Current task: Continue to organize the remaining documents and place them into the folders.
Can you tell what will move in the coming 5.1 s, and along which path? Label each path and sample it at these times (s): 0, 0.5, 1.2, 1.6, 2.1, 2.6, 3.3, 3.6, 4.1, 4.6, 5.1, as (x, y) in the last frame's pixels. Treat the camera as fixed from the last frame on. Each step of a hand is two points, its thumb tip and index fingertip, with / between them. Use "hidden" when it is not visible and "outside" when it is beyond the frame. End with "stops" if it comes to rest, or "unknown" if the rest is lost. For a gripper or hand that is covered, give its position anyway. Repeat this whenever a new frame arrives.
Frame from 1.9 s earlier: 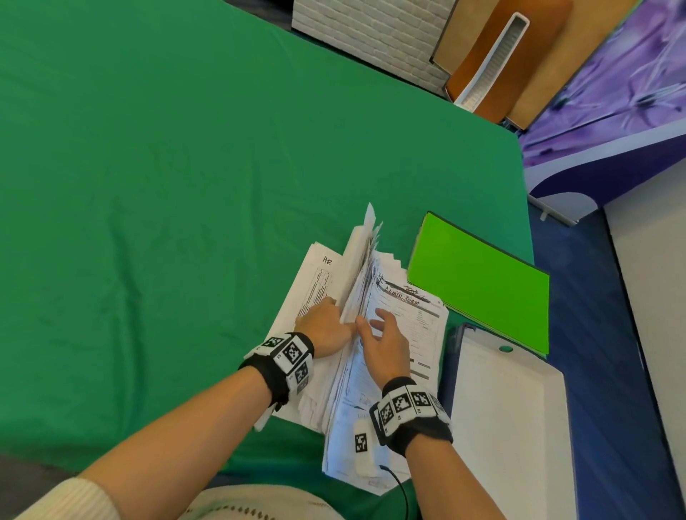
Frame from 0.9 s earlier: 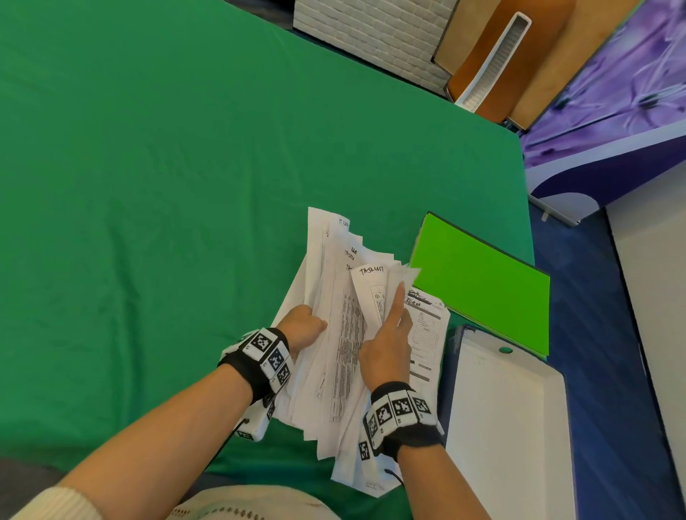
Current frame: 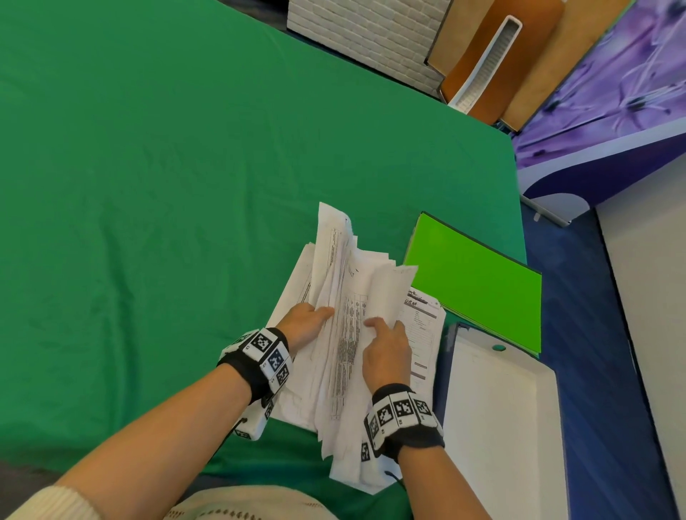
stack of printed documents: (349, 343) (351, 342) (352, 343) (349, 344) (351, 352) (349, 351) (344, 349) (341, 356) (363, 386) (348, 357) (348, 353)
single printed sheet: hidden hidden hidden (328, 328) (329, 224) (300, 191) (322, 183) (337, 190) (350, 278) hidden hidden
left hand: (333, 305)/(322, 320) (336, 308)/(333, 320) (333, 310)/(331, 322) (311, 309)/(309, 323) (318, 287)/(305, 281) (287, 241)/(271, 225) (285, 239)/(277, 218) (289, 239)/(283, 218) (308, 295)/(317, 279) (341, 372)/(338, 327) (316, 309)/(279, 299)
right hand: (377, 336)/(368, 316) (373, 325)/(377, 329) (378, 324)/(375, 335) (395, 330)/(386, 342) (373, 342)/(398, 300) (327, 333)/(361, 310) (338, 338)/(357, 309) (358, 340)/(367, 306) (434, 366)/(432, 347) (376, 336)/(412, 308) (391, 360)/(420, 367)

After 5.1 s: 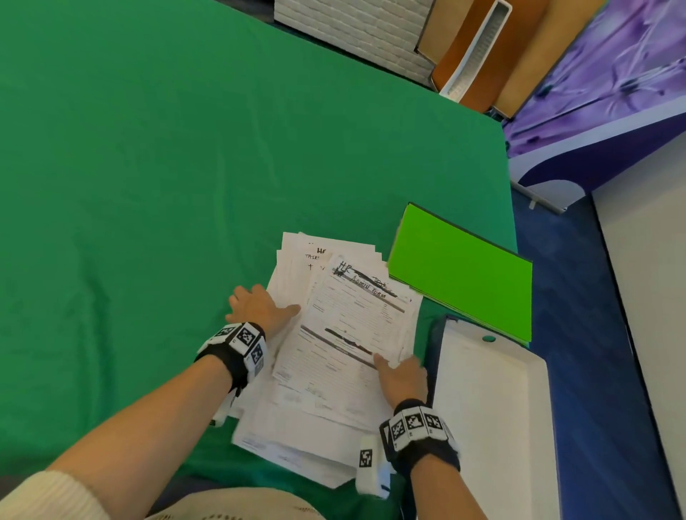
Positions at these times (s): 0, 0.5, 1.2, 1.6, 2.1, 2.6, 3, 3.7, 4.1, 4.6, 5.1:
stack of printed documents: (332, 348) (331, 350) (392, 225) (363, 303) (352, 279) (327, 265) (350, 272) (430, 215) (349, 257) (358, 245) (386, 228)
left hand: (298, 305)/(261, 296) (328, 322)/(319, 293) (327, 263)/(316, 235) (332, 266)/(296, 194) (332, 160)/(293, 125) (453, 336)/(431, 299) (273, 226)/(273, 158) (350, 233)/(331, 192) (289, 223)/(281, 192) (305, 242)/(282, 169) (347, 224)/(319, 171)
right hand: (376, 354)/(407, 360) (376, 340)/(384, 362) (431, 301)/(442, 286) (375, 335)/(394, 314) (359, 318)/(380, 301) (342, 314)/(382, 296) (368, 311)/(389, 296) (436, 261)/(459, 250) (361, 301)/(391, 287) (357, 293)/(391, 280) (380, 273)/(404, 256)

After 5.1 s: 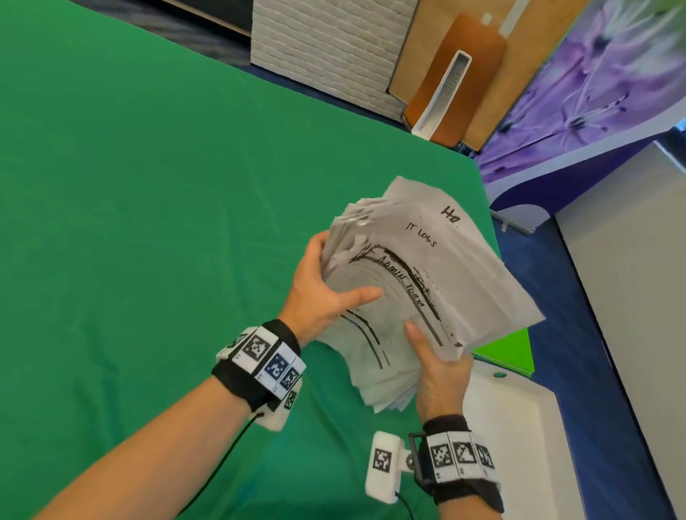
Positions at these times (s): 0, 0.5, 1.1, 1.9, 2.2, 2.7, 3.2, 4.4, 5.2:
stack of printed documents: (413, 289) (414, 302) (401, 292) (396, 302) (405, 302) (355, 388) (360, 387) (361, 393) (365, 391)
left hand: (380, 291)/(345, 238) (401, 203)/(380, 215) (397, 247)/(369, 210) (351, 323)/(332, 288) (363, 301)/(348, 299) (313, 366)/(307, 359) (318, 399)/(300, 407) (319, 394)/(294, 403) (318, 406)/(303, 405)
right hand: (407, 331)/(428, 313) (417, 328)/(446, 305) (418, 321)/(428, 311) (387, 350)/(405, 334) (402, 346)/(409, 338) (401, 410)/(400, 405) (385, 434)/(399, 414) (390, 409)/(382, 393) (375, 410)/(377, 405)

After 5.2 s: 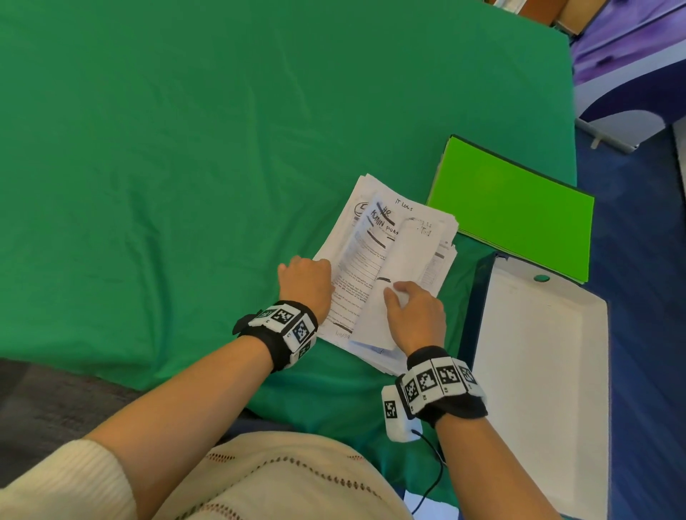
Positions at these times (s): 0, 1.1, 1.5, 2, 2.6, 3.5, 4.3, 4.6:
stack of printed documents: (381, 268) (385, 267) (382, 268) (379, 273) (378, 273) (375, 277) (368, 269) (364, 312)
bundle of HR admin forms: hidden hidden hidden hidden hidden hidden (424, 280) (383, 278)
left hand: (334, 279)/(320, 276) (359, 289)/(358, 304) (358, 290)/(356, 286) (345, 270)/(339, 278) (354, 278)/(350, 287) (332, 267)/(312, 273) (346, 270)/(332, 273) (384, 250)/(368, 255)
right hand: (388, 283)/(393, 283) (373, 268)/(371, 288) (363, 274)/(371, 285) (405, 281)/(401, 283) (395, 285)/(400, 282) (400, 282)/(394, 273) (431, 287)/(437, 264) (354, 298)/(375, 257)

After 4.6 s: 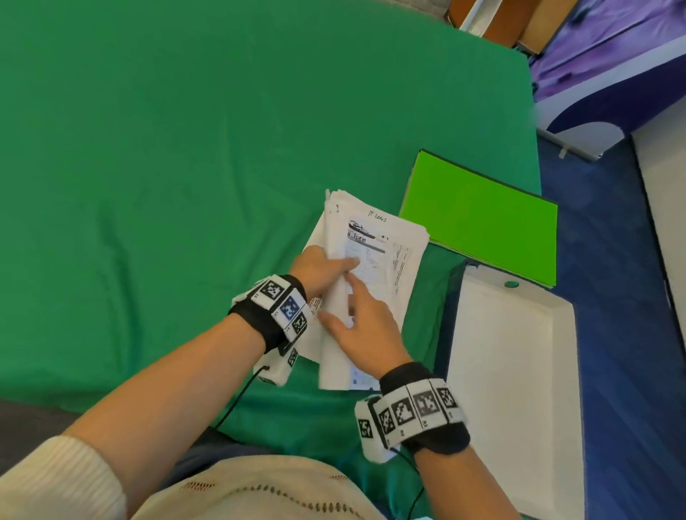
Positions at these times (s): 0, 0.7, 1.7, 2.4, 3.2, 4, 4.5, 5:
bundle of HR admin forms: (354, 289) (402, 247) (494, 205) (523, 242) (489, 252) (483, 276) (398, 257) hidden
bright green folder: (482, 217) (482, 217) (482, 217) (457, 177) (322, 203) (330, 200) (296, 210) (344, 238)
left hand: (354, 262)/(340, 267) (369, 223)/(366, 207) (406, 181)/(390, 189) (412, 201)/(393, 193) (302, 280)/(259, 277) (297, 171)/(295, 178) (286, 160)/(257, 162) (313, 200)/(291, 210)
right hand: (323, 311)/(344, 269) (429, 255)/(441, 242) (524, 229)/(528, 230) (540, 264)/(540, 270) (497, 286)/(506, 282) (499, 309)/(522, 303) (428, 265)/(434, 263) (432, 253)/(412, 275)

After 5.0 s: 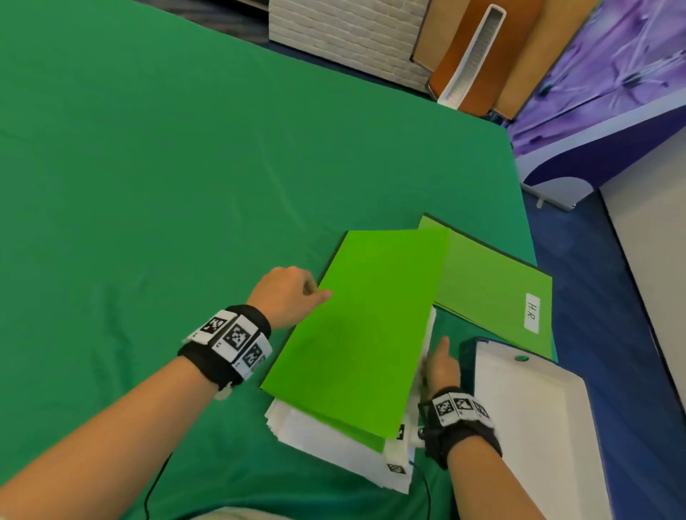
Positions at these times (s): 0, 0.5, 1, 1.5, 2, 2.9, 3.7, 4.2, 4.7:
stack of printed documents: (338, 450) (338, 450) (338, 450) (338, 450) (338, 450) (373, 376) (363, 368) (363, 366) (370, 367)
bright green folder: (362, 330) (363, 332) (531, 356) (563, 445) (557, 436) (577, 463) (546, 449) stops
left hand: (332, 293)/(307, 300) (320, 347)/(289, 337) (414, 350)/(399, 349) (488, 427)/(470, 396) (492, 448)/(496, 413) (336, 350)/(318, 352) (372, 351)/(363, 353) (332, 337)/(320, 339) (358, 345)/(350, 337)
right hand: (446, 336)/(424, 355) (419, 346)/(416, 332) (604, 412)/(613, 399) (624, 459)/(624, 444) (585, 429)/(588, 414) (471, 386)/(488, 372) (398, 369)/(396, 357) (407, 372)/(406, 341) (413, 358)/(403, 374)

